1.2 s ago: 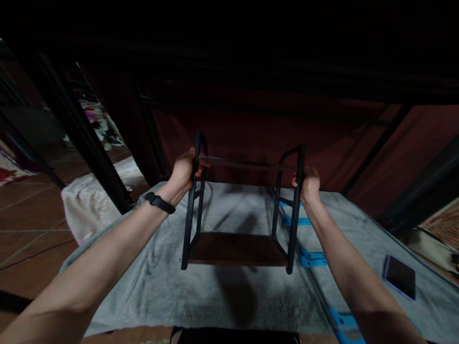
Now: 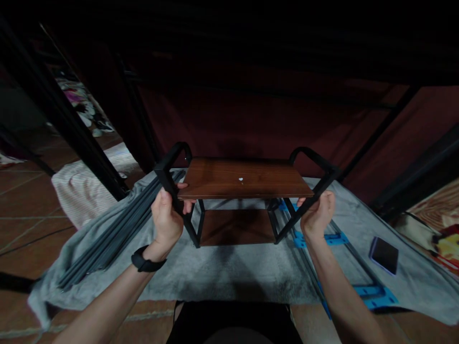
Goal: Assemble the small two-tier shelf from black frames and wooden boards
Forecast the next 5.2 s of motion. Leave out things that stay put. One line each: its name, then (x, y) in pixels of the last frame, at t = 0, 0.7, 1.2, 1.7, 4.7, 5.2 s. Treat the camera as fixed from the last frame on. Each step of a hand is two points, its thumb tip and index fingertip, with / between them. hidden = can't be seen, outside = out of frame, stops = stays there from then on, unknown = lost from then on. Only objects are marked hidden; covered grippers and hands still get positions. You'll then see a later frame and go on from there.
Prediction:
left hand: (164, 191)/(185, 186) (159, 193)/(166, 194) (170, 197)/(175, 200) (169, 195)/(172, 199) (190, 158)/(189, 164) (187, 197)/(189, 195)

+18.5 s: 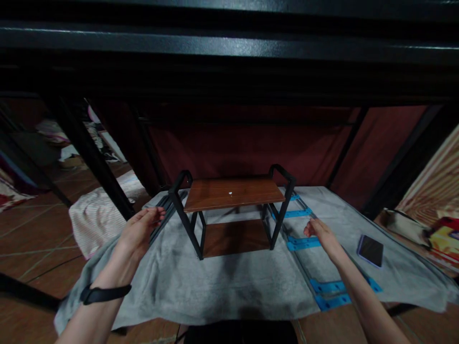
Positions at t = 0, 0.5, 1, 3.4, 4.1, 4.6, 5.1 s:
two-tier wooden shelf with black frame: (232, 210) (232, 210) (232, 210) outside outside outside (395, 343)
left hand: (161, 210)/(161, 211) (161, 194)/(166, 189) (175, 185)/(178, 181) (348, 187)/(352, 201) outside outside outside
right hand: (309, 223)/(308, 228) (309, 186)/(307, 186) (293, 173)/(289, 175) unknown

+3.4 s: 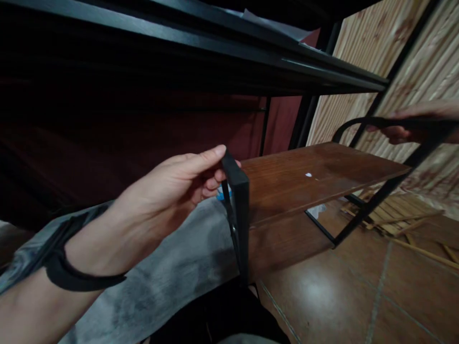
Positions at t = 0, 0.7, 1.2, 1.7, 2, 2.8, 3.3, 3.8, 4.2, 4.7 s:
two-tier wooden shelf with black frame: (305, 201) (318, 260) (299, 253) (299, 251) (300, 251) (301, 253) (294, 248) stops
left hand: (211, 151)/(219, 160) (299, 262)/(293, 267) (285, 259)/(284, 262) (291, 257)/(286, 262) (290, 258)/(287, 262) (270, 266)/(273, 270) (231, 246)/(236, 250) unknown
right hand: (402, 108)/(381, 127) (343, 228)/(345, 230) (317, 225)/(318, 227) (320, 224)/(318, 225) (321, 227)/(320, 223) (319, 225)/(319, 219) (314, 216)/(316, 209) (282, 218)/(281, 212) (283, 219)/(282, 213) (281, 217)/(278, 214)

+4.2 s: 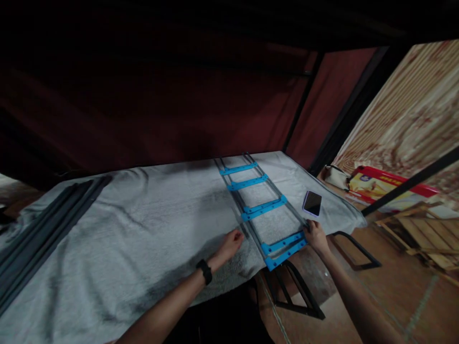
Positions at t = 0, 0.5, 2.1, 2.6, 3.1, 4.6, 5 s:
gray ladder frame with blue crossbars: (264, 206) (264, 205) (187, 231) stops
gray metal rod: hidden hidden hidden hidden hidden (194, 210) (243, 193)
left hand: (243, 237)/(243, 241) (255, 231)/(252, 228) (165, 260)/(164, 256) (162, 261)/(156, 259) (94, 259)/(103, 255) (165, 260)/(172, 259) (152, 253)/(157, 247)
right hand: (306, 229)/(305, 221) (303, 226)/(300, 221) (226, 246)/(227, 246) (224, 242)/(229, 237) (226, 245)/(231, 240) (181, 233)/(184, 229) (231, 193)/(231, 198)

